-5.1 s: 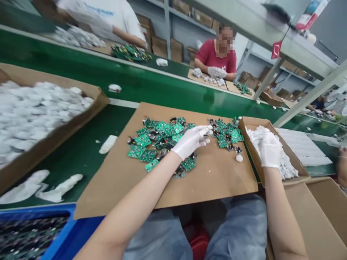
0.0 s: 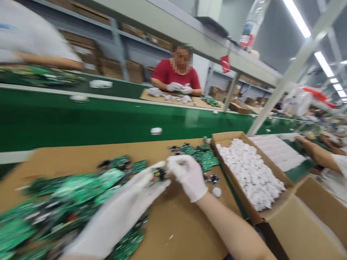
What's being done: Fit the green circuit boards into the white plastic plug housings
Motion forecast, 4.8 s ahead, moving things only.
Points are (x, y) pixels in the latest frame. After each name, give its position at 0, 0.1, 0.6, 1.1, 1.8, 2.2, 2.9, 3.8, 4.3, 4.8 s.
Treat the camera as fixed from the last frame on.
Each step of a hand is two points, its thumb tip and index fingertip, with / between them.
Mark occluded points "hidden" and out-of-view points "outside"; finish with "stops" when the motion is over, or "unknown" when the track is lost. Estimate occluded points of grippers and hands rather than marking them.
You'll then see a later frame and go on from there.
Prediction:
green circuit board: (159, 174) (159, 175) (158, 180) (150, 184) (158, 180) (156, 181) (155, 189) (161, 188) (160, 188) (158, 196)
white plastic plug housing: hidden hidden hidden hidden hidden hidden hidden hidden (164, 191) (154, 203)
left hand: (156, 192)/(172, 184) (148, 181)/(166, 169) (154, 177)/(165, 167) (145, 169)/(162, 166) (160, 174)/(162, 187) (155, 174)/(167, 170) (160, 183)/(172, 180) (165, 197)/(170, 194) (161, 189)/(167, 200) (157, 197)/(163, 202)
right hand: (167, 164)/(165, 163) (170, 167)/(168, 161) (167, 177)/(164, 168) (172, 168)/(170, 162) (165, 173)/(161, 169) (165, 179)/(163, 171) (165, 190)/(153, 180) (164, 189)/(156, 173) (178, 175)/(158, 169) (164, 197)/(153, 179)

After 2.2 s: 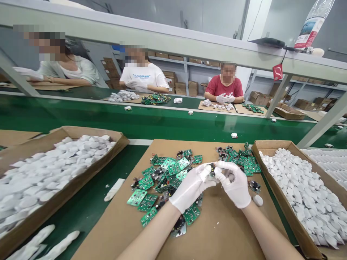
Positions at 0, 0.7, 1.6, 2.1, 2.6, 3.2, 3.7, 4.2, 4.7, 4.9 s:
green circuit board: (213, 170) (213, 176) (217, 177) (218, 176) (217, 182) (220, 183) stops
white plastic plug housing: hidden hidden hidden (220, 179) (214, 186) (222, 187) (222, 188) (220, 187) (221, 187) (219, 185)
left hand: (214, 165)/(219, 164) (217, 172)/(222, 173) (223, 184)/(222, 184) (221, 177)/(221, 187) (218, 182)/(218, 188) (223, 184)/(218, 195) (225, 186)/(222, 193) (228, 190)/(225, 190) (222, 185)/(217, 196) (221, 180)/(217, 192)
right hand: (218, 171)/(217, 164) (220, 179)/(212, 169) (219, 178)/(214, 165) (230, 170)/(215, 162) (221, 184)/(214, 168) (224, 176)/(212, 168) (228, 172)/(211, 169) (221, 178)/(211, 170) (225, 179)/(211, 169) (225, 185)/(215, 166)

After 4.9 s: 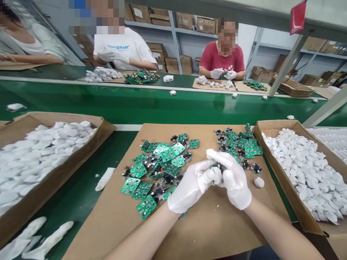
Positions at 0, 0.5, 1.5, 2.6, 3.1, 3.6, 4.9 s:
green circuit board: (218, 170) (218, 176) (213, 167) (197, 148) (191, 143) (191, 145) (207, 160)
white plastic plug housing: (216, 174) (214, 175) (209, 164) hidden hidden hidden (204, 159)
left hand: (218, 169)/(214, 180) (214, 171)/(209, 189) (208, 160)/(216, 158) (190, 137)/(189, 152) (184, 135)/(182, 149) (185, 136)/(184, 149) (205, 156)/(205, 166)
right hand: (224, 174)/(210, 152) (208, 189)/(205, 162) (235, 157)/(239, 131) (216, 250)/(214, 248) (207, 234)/(208, 226) outside (214, 162)/(212, 158)

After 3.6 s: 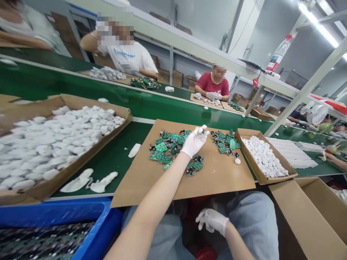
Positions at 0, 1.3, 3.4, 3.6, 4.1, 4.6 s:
green circuit board: (203, 131) (213, 137) (212, 143) (213, 146) (215, 145) (214, 140)
white plastic plug housing: hidden (211, 136) (211, 143) (210, 145) (213, 144) (215, 138)
left hand: (200, 126)/(200, 132) (213, 133)/(210, 141) (217, 141)/(213, 145) (215, 145)/(210, 147) (218, 141)/(211, 146) (215, 134)/(213, 143)
right hand: (196, 217)/(196, 218) (216, 139)/(216, 136) (209, 145)/(210, 148) (208, 147)/(208, 149) (211, 143)/(211, 149) (217, 141)/(215, 140)

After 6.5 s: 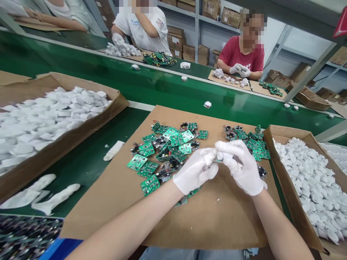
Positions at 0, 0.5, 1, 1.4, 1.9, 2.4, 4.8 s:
green circuit board: (219, 159) (218, 158) (221, 159) (221, 156) (226, 158) (227, 162) (280, 114)
left hand: (220, 148)/(215, 166) (222, 146)/(214, 162) (228, 150)/(212, 162) (220, 146)/(218, 161) (221, 146)/(219, 165) (226, 149)/(216, 170) (209, 162)/(208, 160)
right hand: (225, 160)/(218, 145) (218, 160)/(224, 130) (214, 164)/(219, 134) (218, 162)/(220, 151) (235, 153)/(227, 139) (229, 158)/(225, 149) unknown

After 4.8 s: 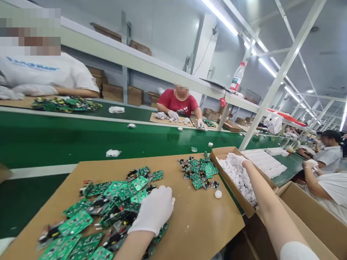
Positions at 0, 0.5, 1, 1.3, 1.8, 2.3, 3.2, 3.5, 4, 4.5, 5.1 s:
green circuit board: hidden hidden hidden hidden hidden hidden hidden (174, 165) (182, 168) (179, 171) (181, 173)
white plastic plug housing: hidden hidden hidden hidden (234, 149) (202, 156) (188, 169) (190, 167) (188, 168) (188, 165) (186, 171)
left hand: (171, 197)/(169, 197) (172, 197)/(171, 194) (168, 195)/(168, 193) (168, 195)/(168, 192) (170, 192)/(170, 193) (167, 180)/(169, 184) (169, 175)/(166, 170) (181, 165)/(176, 159) (182, 168)/(183, 163) (178, 168)/(181, 163) (183, 168)/(185, 161)

